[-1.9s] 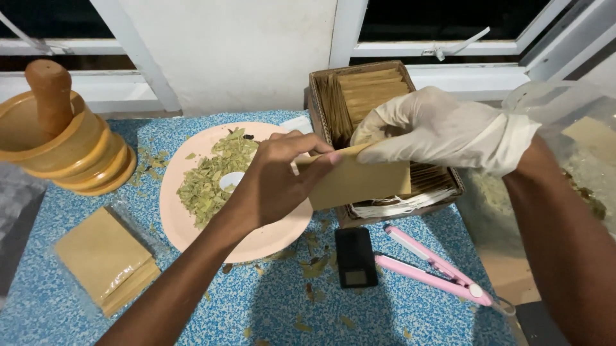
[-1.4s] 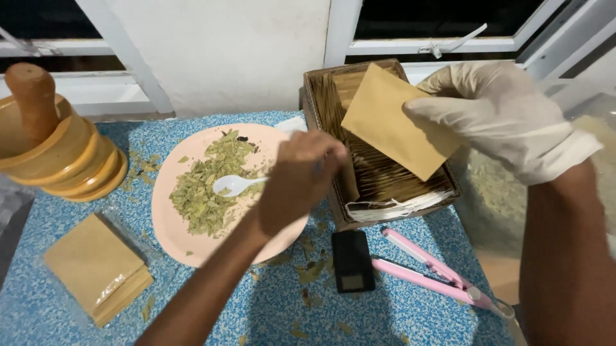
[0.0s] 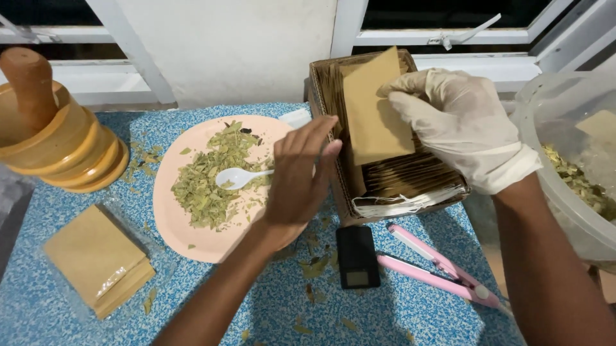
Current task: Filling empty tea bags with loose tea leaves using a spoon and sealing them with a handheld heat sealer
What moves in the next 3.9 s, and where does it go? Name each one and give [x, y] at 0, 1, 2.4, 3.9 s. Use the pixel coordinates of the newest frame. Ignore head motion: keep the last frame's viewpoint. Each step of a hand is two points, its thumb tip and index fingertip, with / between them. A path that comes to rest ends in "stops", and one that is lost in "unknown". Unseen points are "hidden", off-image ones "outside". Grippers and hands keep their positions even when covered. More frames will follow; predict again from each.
brown kraft paper pouch: [377, 108] [386, 129] [375, 144] [359, 163]
left hand: [337, 146]/[341, 120] [361, 153]/[359, 144] [357, 151]/[354, 130] [365, 183]/[358, 131]
right hand: [393, 97]/[385, 95] [402, 121]/[390, 116] [378, 128]/[372, 127] [362, 158]/[358, 134]

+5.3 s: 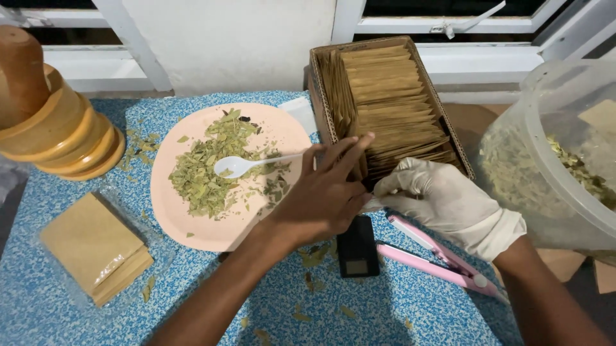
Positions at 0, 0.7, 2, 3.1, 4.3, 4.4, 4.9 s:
white empty tea bag: [375, 203] [369, 203] [283, 187] [275, 235] [269, 240] stops
left hand: [372, 199]/[353, 210] [371, 183]/[363, 196] [274, 185]/[276, 194] [278, 242]/[270, 233] [266, 230]/[269, 225] [268, 231]/[270, 225] [270, 236]/[273, 231]
right hand: [380, 202]/[375, 196] [378, 194]/[373, 189] [294, 180]/[293, 164] [276, 227]/[271, 222] [267, 244]/[267, 236] [265, 246]/[264, 238] [262, 248]/[262, 238]

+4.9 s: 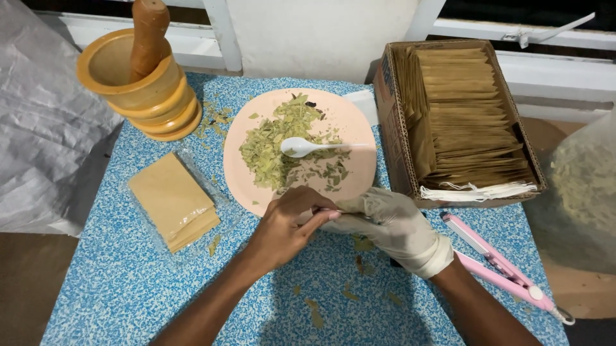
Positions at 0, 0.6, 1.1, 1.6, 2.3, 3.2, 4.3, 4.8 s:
white empty tea bag: [333, 219] [331, 221] [340, 214] [350, 214] [340, 216] [341, 216] [339, 214] [330, 210]
left hand: [332, 213]/[334, 210] [329, 209]/[330, 208] [328, 205]/[333, 202] [325, 207]/[335, 204] [326, 206]/[328, 181] [334, 216]/[333, 209] [325, 209]/[326, 202] [331, 206]/[326, 204]
right hand: [329, 221]/[329, 212] [336, 220]/[336, 209] [354, 211]/[351, 203] [366, 200]/[357, 192] [346, 220]/[345, 213] [344, 209]/[344, 204] [344, 214]/[341, 202] [336, 209]/[342, 208]

